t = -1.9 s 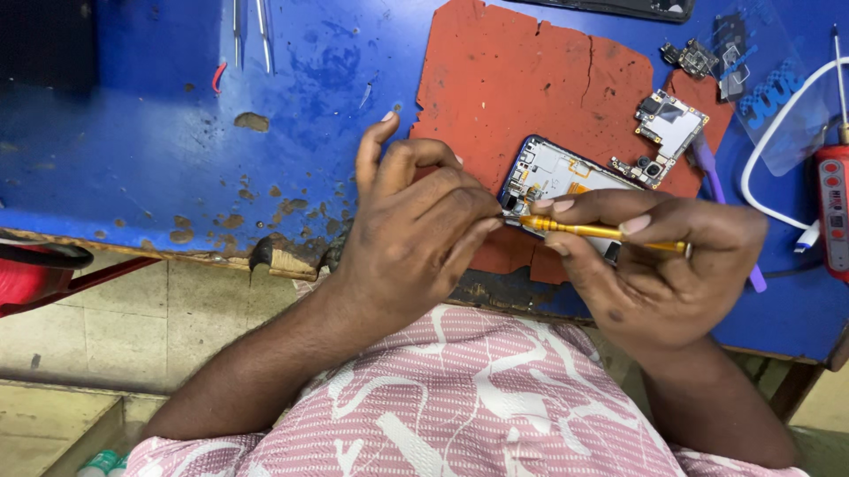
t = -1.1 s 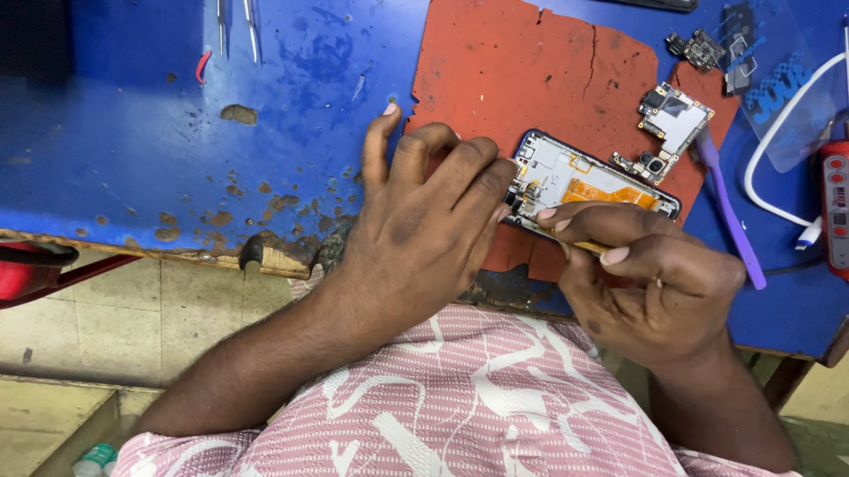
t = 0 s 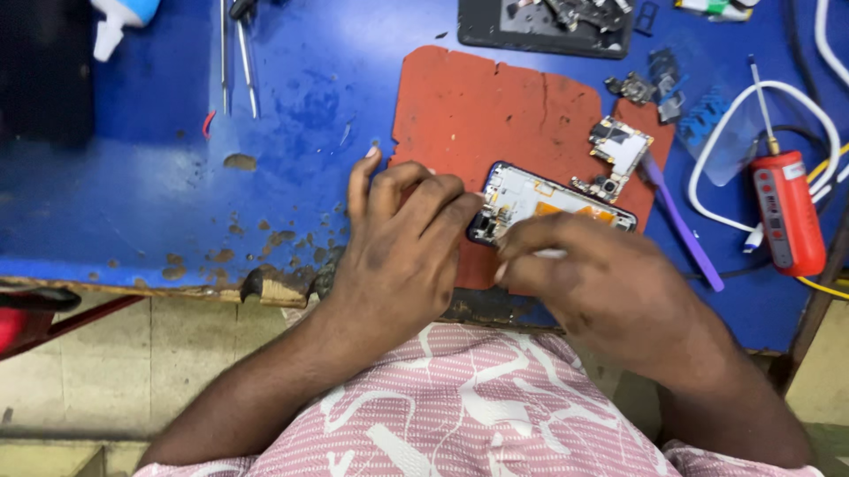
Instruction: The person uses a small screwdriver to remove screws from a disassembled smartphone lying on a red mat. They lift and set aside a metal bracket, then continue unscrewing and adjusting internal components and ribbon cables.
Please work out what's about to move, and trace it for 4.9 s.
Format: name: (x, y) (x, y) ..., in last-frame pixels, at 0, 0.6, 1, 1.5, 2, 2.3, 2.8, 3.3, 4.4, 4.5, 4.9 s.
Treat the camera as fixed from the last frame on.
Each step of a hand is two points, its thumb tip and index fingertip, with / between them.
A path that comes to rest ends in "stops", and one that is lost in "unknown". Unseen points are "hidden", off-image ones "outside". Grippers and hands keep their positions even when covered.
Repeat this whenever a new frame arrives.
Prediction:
gold precision screwdriver: hidden (512, 238) (560, 186) (649, 89) (564, 77) (590, 169) (567, 201) (561, 220) (541, 243) (533, 243) (516, 234)
open smartphone frame with orange ribbon cable: (554, 209) (552, 209) (552, 211) (546, 224) (546, 224) (546, 224) (536, 218) (539, 208) stops
left hand: (451, 238)/(471, 197) (446, 235)/(471, 198) (445, 232)/(469, 198) (442, 229)/(470, 195) (445, 225)/(460, 202) (473, 231)/(463, 191) (472, 233)/(463, 222) (469, 232)/(463, 220) (472, 230)/(478, 197) stops
right hand: (523, 286)/(513, 274) (508, 262)/(527, 244) (504, 275)/(514, 248) (612, 109)/(672, 77) (537, 92)/(581, 61) (566, 180)/(633, 134) (546, 214)/(603, 179) (535, 226)/(599, 194) (526, 241)/(560, 242) (521, 244)/(547, 245) (507, 256)/(526, 237)

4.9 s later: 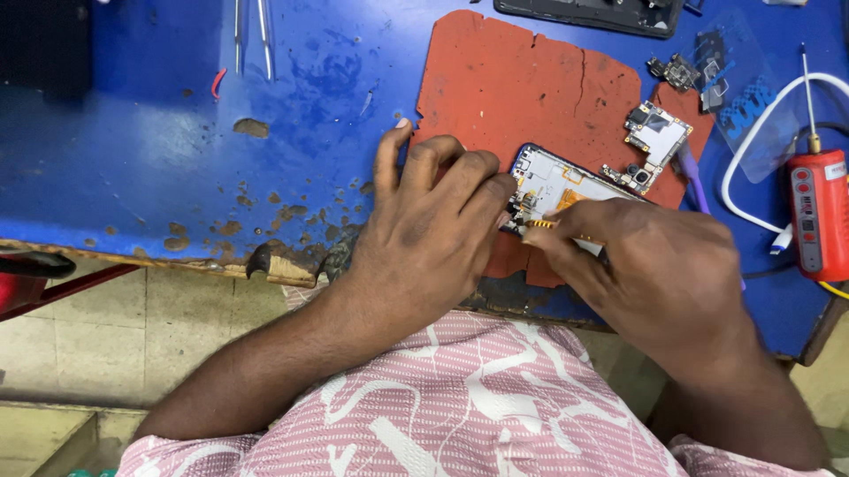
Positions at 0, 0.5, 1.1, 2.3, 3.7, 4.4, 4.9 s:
gold precision screwdriver: (545, 225) (547, 228) (611, 220) (760, 130) (817, 126) (833, 140) (841, 185)
open smartphone frame with orange ribbon cable: (577, 196) (576, 197) (580, 199) (648, 214) (648, 214) (649, 216) (674, 217)
left hand: (493, 219)/(504, 185) (495, 221)/(503, 182) (501, 225)/(506, 182) (482, 228)/(522, 205) (531, 181)/(561, 165) (538, 196)/(545, 195) (534, 234)/(561, 217)
right hand: (534, 249)/(556, 229) (524, 244)/(564, 215) (565, 218)/(593, 208) (736, 117)/(742, 107) (778, 129)/(779, 118) (778, 139)/(773, 127) (801, 168)/(794, 148)

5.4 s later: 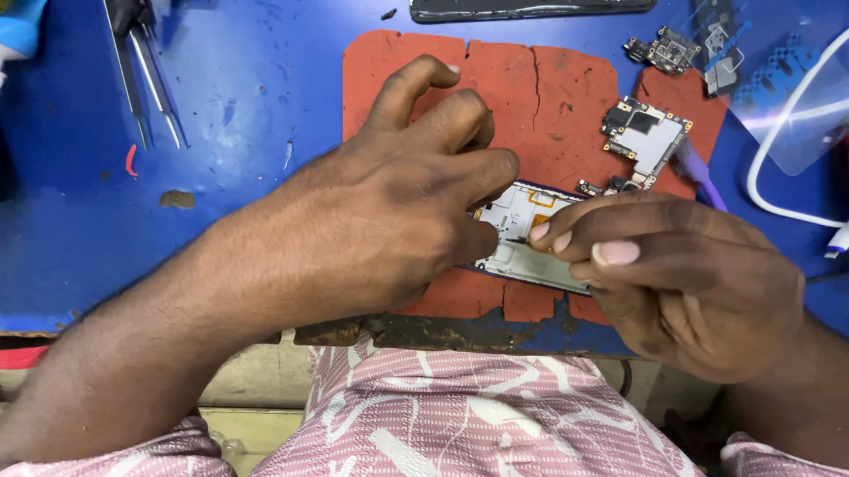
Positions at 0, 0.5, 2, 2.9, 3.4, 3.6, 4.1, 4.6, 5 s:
gold precision screwdriver: (541, 238) (530, 236) (549, 291) (528, 244) (530, 238) (526, 245) (549, 279) (553, 254) (524, 256)
open smartphone frame with orange ribbon cable: (544, 235) (533, 228) (538, 223) (537, 227) (536, 229) (535, 228) (532, 228) (527, 231) (529, 244)
left hand: (460, 263)/(464, 253) (471, 253)/(462, 248) (462, 248)/(463, 242) (468, 249)/(468, 245) (464, 252)/(465, 246) (460, 252)/(462, 247) (462, 250)/(476, 248) (457, 239)/(464, 233) (456, 209)/(464, 189)
right hand: (596, 266)/(601, 240) (569, 265)/(570, 238) (506, 327)/(498, 305) (572, 254)/(552, 256) (588, 236)/(568, 231) (573, 250)/(563, 239) (517, 312)/(516, 274) (536, 262)/(527, 263) (572, 246)/(552, 251)

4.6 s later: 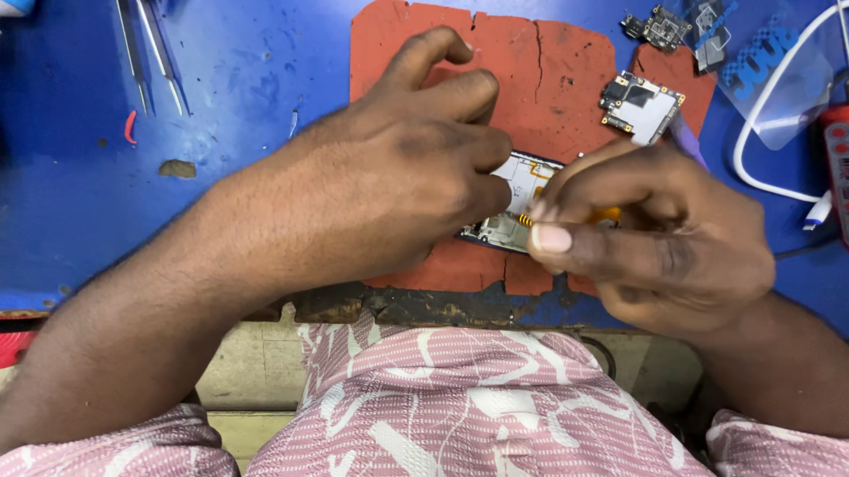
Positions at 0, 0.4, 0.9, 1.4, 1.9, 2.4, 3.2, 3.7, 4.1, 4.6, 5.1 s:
gold precision screwdriver: (564, 217) (532, 222) (536, 220) (535, 219) (535, 217) (541, 217) (696, 181) (695, 188) (689, 193) (678, 196) (548, 213)
left hand: (461, 209)/(468, 203) (462, 177)/(470, 157) (453, 172)/(464, 153) (459, 176)/(474, 154) (457, 179)/(469, 156) (459, 178)/(471, 155) (520, 203)/(517, 177) (524, 206)/(516, 179) (521, 207)/(513, 179) (517, 206)/(516, 173) (470, 157)/(469, 152)
right hand: (543, 230)/(541, 223) (579, 214)/(564, 213) (570, 210)/(571, 198) (568, 207)/(571, 196) (566, 208)/(574, 194) (574, 205)/(583, 185) (682, 164)/(731, 157) (676, 175)/(736, 148) (667, 185)/(724, 159) (648, 194)/(700, 170) (575, 205)/(602, 191)

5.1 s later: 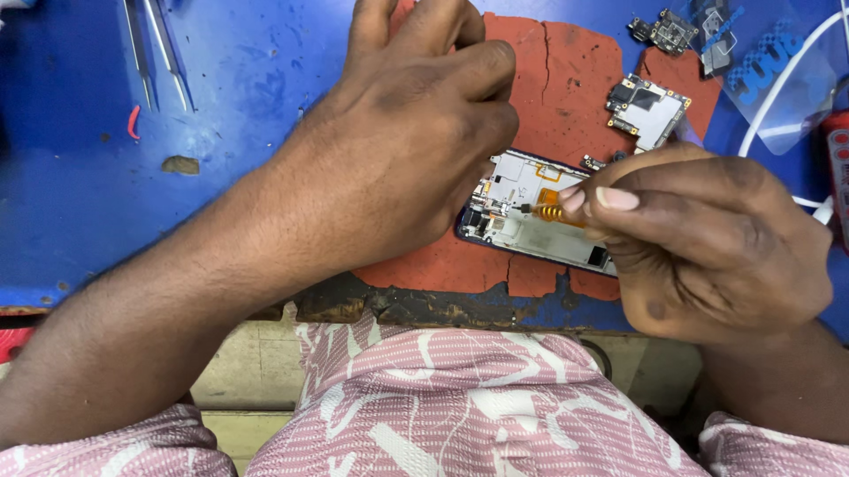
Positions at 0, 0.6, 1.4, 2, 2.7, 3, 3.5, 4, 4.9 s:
gold precision screwdriver: (554, 213) (522, 209) (527, 217) (524, 217) (520, 217) (579, 215) (691, 210) (575, 272) (661, 227)
phone motherboard with silver shield: (647, 114) (647, 114) (647, 114) (647, 114) (647, 114) (647, 114) (647, 114) (647, 114) (575, 170)
left hand: (476, 157)/(475, 153) (465, 117)/(462, 126) (451, 114)/(453, 113) (456, 114)/(454, 121) (452, 116)/(450, 114) (448, 110)/(452, 111) (449, 111)/(451, 120) (467, 105)/(456, 114) (445, 110)/(445, 117)
right hand: (581, 206)/(610, 191) (565, 228)/(579, 219) (563, 234)/(566, 222) (548, 255)/(551, 237) (520, 246)/(547, 216) (506, 260)/(526, 225) (618, 235)/(656, 149) (522, 282)/(550, 169) (577, 232)/(607, 163)

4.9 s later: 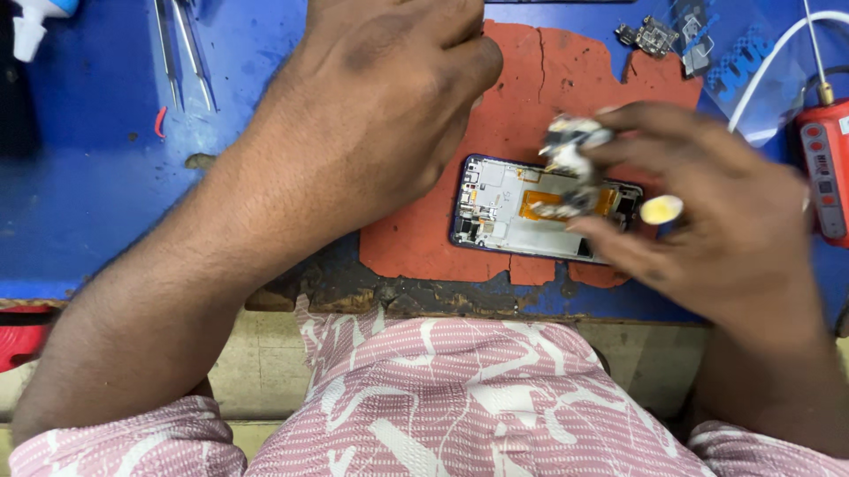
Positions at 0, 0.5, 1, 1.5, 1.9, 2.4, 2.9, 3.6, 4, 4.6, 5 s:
gold precision screwdriver: (659, 211) (569, 240) (554, 237) (549, 240) (599, 218) (632, 196) (716, 170) (632, 225) stops
phone motherboard with silver shield: (573, 156) (495, 196) (487, 194) (485, 196) (490, 194) (499, 195) stops
left hand: (443, 95)/(442, 102) (444, 95)/(439, 100) (441, 96)/(442, 95) (446, 98)/(449, 93) (448, 105)/(451, 100) (483, 171)/(484, 147) (470, 174)/(481, 147) (461, 159)/(476, 147) (455, 163)/(475, 148) (463, 178)/(483, 154) (466, 161)/(491, 159)
right hand: (576, 218)/(605, 147) (517, 252)/(522, 188) (502, 263)/(510, 192) (504, 260)/(502, 190) (577, 204)/(540, 164) (578, 174)/(584, 151) (665, 163)/(690, 154) (592, 214)/(603, 203) (589, 204)/(597, 200) (595, 205)/(608, 197) (596, 203)/(605, 199)

